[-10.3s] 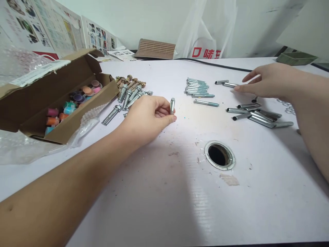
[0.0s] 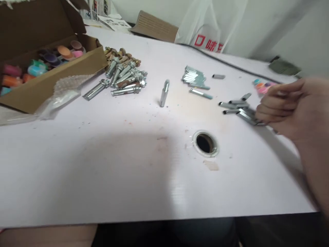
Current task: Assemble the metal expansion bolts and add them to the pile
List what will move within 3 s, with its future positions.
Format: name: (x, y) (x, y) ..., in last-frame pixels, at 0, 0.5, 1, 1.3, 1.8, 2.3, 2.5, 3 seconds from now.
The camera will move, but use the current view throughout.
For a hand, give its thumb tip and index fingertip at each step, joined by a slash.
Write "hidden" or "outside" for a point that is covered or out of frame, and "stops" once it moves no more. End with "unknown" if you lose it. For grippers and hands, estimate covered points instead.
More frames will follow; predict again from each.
silver metal sleeve: (163, 97) (163, 97) (163, 97) (169, 93) (168, 97) stops
small metal washer: hidden hidden (201, 79) (181, 63) (167, 75) (169, 80) (175, 69) (171, 82)

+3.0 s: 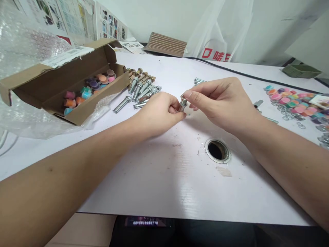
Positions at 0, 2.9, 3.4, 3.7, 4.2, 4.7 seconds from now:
silver threaded bolt: (184, 103) (180, 98) (179, 99) (184, 96) (185, 94) (183, 100)
silver metal sleeve: (182, 108) (178, 106) (177, 107) (181, 102) (180, 99) (179, 102)
left hand: (184, 116)/(176, 119) (178, 116)/(170, 119) (176, 116)/(170, 118) (176, 114)/(170, 114) (169, 112)/(169, 112) (170, 112)/(169, 113)

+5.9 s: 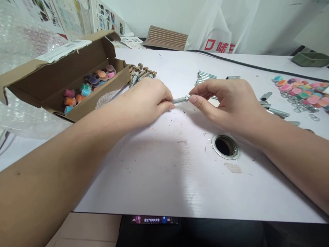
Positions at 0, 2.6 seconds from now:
right hand: (188, 99)/(190, 100) (191, 98)/(197, 104)

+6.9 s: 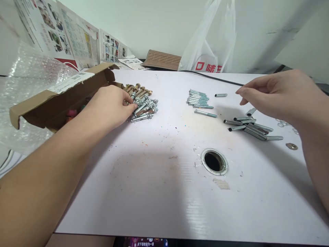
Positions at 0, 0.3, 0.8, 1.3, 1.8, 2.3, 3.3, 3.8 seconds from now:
silver threaded bolt: (206, 113) (206, 113) (185, 121) (175, 116) (177, 116) (178, 115) (179, 112) (180, 112)
silver metal sleeve: (233, 123) (233, 123) (233, 123) (233, 123) (222, 107) (186, 97) (178, 117) (178, 120)
left hand: (140, 107)/(135, 109) (142, 102)/(139, 106) (179, 120)/(179, 115) (180, 118)/(176, 122) (179, 126)/(175, 127) (179, 126)/(176, 128) (176, 127)/(176, 123) (185, 115)/(182, 116)
right hand: (239, 95)/(238, 102) (212, 120)/(214, 118) (190, 113)/(193, 120) (223, 118)/(234, 112) (212, 110)/(220, 115) (183, 96)/(184, 100) (180, 122)/(179, 124) (244, 85)/(240, 88)

